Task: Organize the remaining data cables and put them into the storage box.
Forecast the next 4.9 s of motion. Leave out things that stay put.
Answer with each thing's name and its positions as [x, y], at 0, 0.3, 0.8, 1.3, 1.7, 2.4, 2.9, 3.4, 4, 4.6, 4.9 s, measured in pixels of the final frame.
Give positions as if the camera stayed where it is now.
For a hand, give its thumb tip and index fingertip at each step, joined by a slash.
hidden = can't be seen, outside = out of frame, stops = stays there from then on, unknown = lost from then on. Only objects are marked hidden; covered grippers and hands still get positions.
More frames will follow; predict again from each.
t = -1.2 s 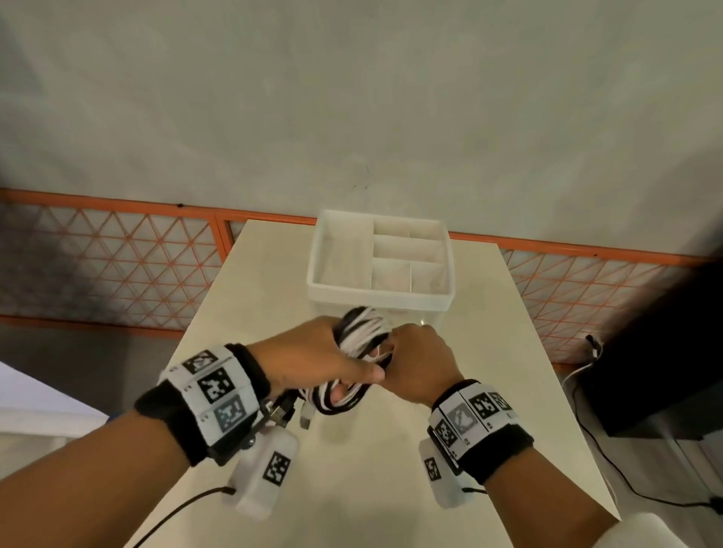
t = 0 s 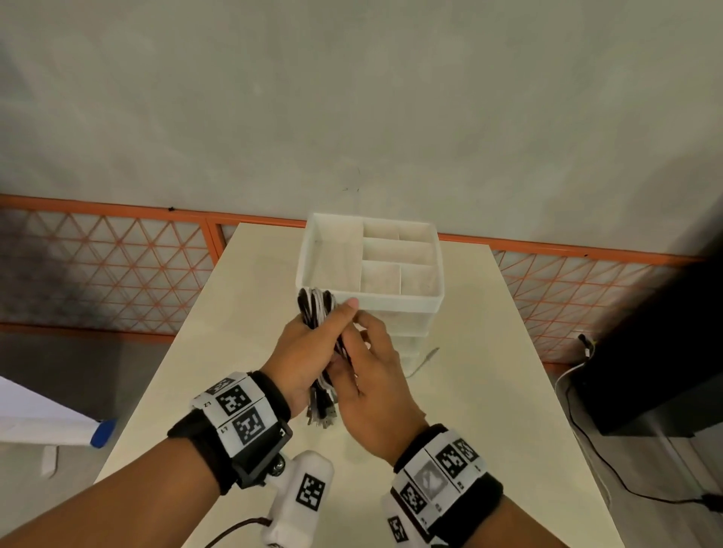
bundle of black and white data cables: [321, 353] [318, 345] [282, 302] [336, 362] [311, 357] [326, 347] [325, 356] [339, 355] [347, 368] [339, 385] [339, 388]
left hand: [360, 299]/[365, 321] [361, 301]/[360, 322] [303, 280]/[313, 284] [356, 378]/[355, 368] [348, 344]/[344, 347] [358, 324]/[360, 339] [349, 345]/[363, 340] [356, 360]/[367, 352] [339, 363]/[346, 347] [376, 369]/[362, 380] [366, 349]/[354, 363]
right hand: [336, 353]/[327, 315] [332, 353]/[321, 318] [347, 356]/[339, 355] [355, 382]/[349, 377] [378, 327]/[379, 343] [360, 328]/[347, 321] [366, 348]/[356, 339] [321, 394]/[333, 316] [324, 405]/[339, 348] [329, 425]/[329, 364] [331, 423]/[333, 362]

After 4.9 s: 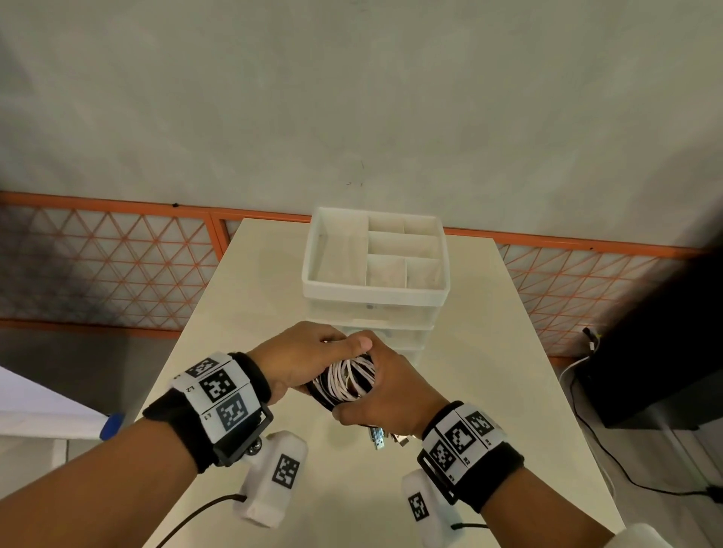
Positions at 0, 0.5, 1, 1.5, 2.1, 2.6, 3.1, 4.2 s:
bundle of black and white data cables: [347, 381] [349, 370] [345, 377] [394, 378] [412, 377] [407, 364] [377, 340] [363, 365]
translucent plastic storage box drawer: [372, 350] [372, 350] [372, 350] [372, 350] [372, 350] [363, 350] [355, 363] [361, 370]
left hand: [373, 342]/[362, 356] [341, 363]/[352, 344] [339, 374]/[343, 365] [353, 355]/[352, 355] [375, 336]/[371, 343] [339, 363]/[347, 350] [324, 387]/[337, 386] [349, 372]/[353, 357]
right hand: [339, 415]/[341, 355] [305, 427]/[336, 334] [319, 419]/[341, 332] [381, 410]/[389, 351] [400, 411]/[403, 353] [395, 400]/[406, 344] [375, 376]/[374, 317] [353, 373]/[346, 338]

